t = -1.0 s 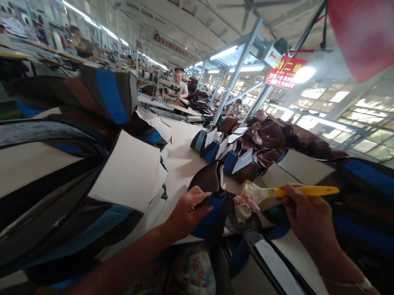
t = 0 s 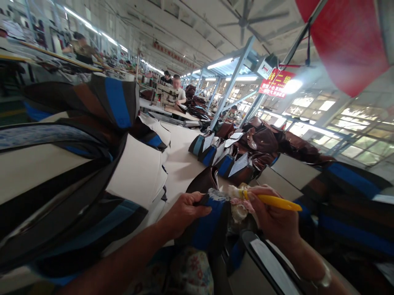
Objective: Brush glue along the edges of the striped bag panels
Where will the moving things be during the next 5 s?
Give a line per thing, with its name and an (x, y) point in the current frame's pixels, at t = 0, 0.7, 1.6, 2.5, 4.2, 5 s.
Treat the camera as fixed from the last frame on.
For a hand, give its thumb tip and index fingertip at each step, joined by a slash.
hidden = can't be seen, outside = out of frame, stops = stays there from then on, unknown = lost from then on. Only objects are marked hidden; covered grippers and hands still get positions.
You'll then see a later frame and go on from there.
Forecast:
yellow-handled glue brush: (262, 199) (262, 201) (235, 214) (240, 198) (269, 217) (278, 212)
dark bag panel with royal blue stripe: (204, 209) (202, 206) (200, 210) (194, 214) (202, 205) (196, 204)
left hand: (213, 210)/(213, 210) (219, 214)/(217, 219) (193, 195)/(188, 192) (190, 203)/(188, 203) (203, 171)/(202, 166) (210, 227)/(211, 225)
right hand: (249, 198)/(247, 196) (248, 201)/(248, 206) (238, 204)/(234, 211) (237, 191)/(236, 197) (274, 212)/(274, 220) (274, 205)/(275, 209)

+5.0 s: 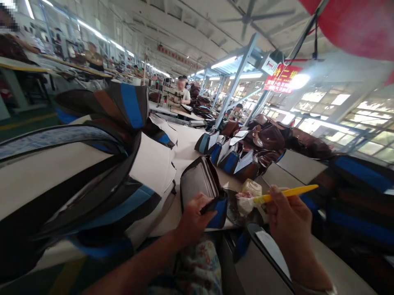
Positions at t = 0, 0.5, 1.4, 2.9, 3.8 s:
yellow-handled glue brush: (276, 195) (253, 178) (265, 185) (241, 226) (255, 194)
dark bag panel with royal blue stripe: (203, 193) (204, 200) (207, 198) (208, 210) (207, 213)
left hand: (216, 212)/(217, 210) (214, 213)/(213, 218) (213, 204)/(214, 206) (206, 190)/(204, 189) (205, 199)/(208, 200)
right hand: (272, 189)/(273, 194) (238, 175)/(242, 184) (252, 179)/(253, 184) (246, 209)/(245, 217) (250, 188)/(250, 190)

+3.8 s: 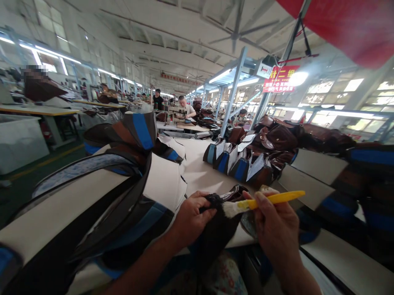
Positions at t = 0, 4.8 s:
yellow-handled glue brush: (263, 202) (320, 218)
dark bag panel with royal blue stripe: (219, 225) (260, 161)
dark bag panel with teal stripe: (140, 209) (224, 197)
left hand: (216, 211)/(219, 212) (236, 240)/(239, 253)
right hand: (257, 196)/(258, 198) (311, 216)/(309, 215)

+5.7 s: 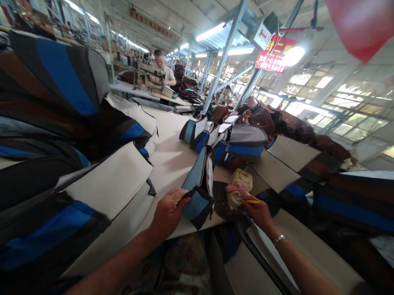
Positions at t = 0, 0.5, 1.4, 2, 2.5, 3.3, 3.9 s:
yellow-handled glue brush: (249, 202) (256, 201) (244, 188) (272, 201) (238, 193) (232, 235) (259, 201)
dark bag panel with teal stripe: (199, 187) (195, 196) (197, 208) (199, 208) (196, 206) (189, 219) (180, 229)
left hand: (189, 197)/(193, 196) (188, 202)/(192, 203) (204, 211)/(211, 210) (204, 210)/(210, 205) (216, 224)/(218, 218) (176, 202)/(182, 201) (179, 208)/(186, 214)
right hand: (243, 201)/(243, 199) (252, 194)/(253, 205) (229, 186)/(232, 194) (257, 196)/(259, 203) (228, 193)/(238, 204) (238, 216)/(237, 224) (255, 192)/(255, 200)

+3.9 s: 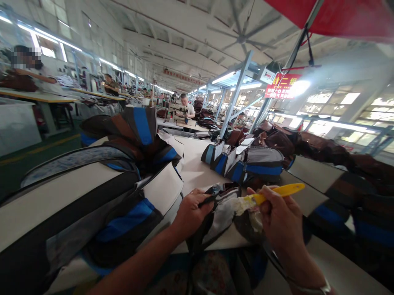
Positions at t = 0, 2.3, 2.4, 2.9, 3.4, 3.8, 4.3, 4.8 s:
yellow-handled glue brush: (266, 195) (245, 220) (245, 215) (241, 192) (249, 207) (255, 213) (247, 204) (235, 202)
dark bag panel with teal stripe: (214, 217) (208, 208) (208, 206) (207, 217) (211, 219) stops
left hand: (213, 203)/(218, 208) (217, 232)/(216, 218) (218, 228)/(220, 227) (219, 229)/(216, 235) (217, 227)/(222, 225) (217, 223)/(221, 225) (228, 239)/(228, 237) (232, 246)/(229, 252)
right hand: (262, 188)/(264, 195) (249, 211)/(252, 225) (253, 208)/(255, 219) (231, 189)/(234, 196) (238, 202)/(240, 207) (245, 212)/(245, 214) (236, 202)/(241, 210) (226, 208)/(236, 215)

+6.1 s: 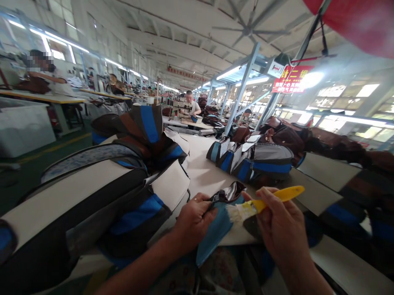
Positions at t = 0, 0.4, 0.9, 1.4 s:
yellow-handled glue brush: (265, 202) (243, 184) (252, 199) (250, 211)
right hand: (260, 191)/(261, 197) (238, 176)/(241, 185) (232, 192)/(233, 192) (237, 207)/(235, 206)

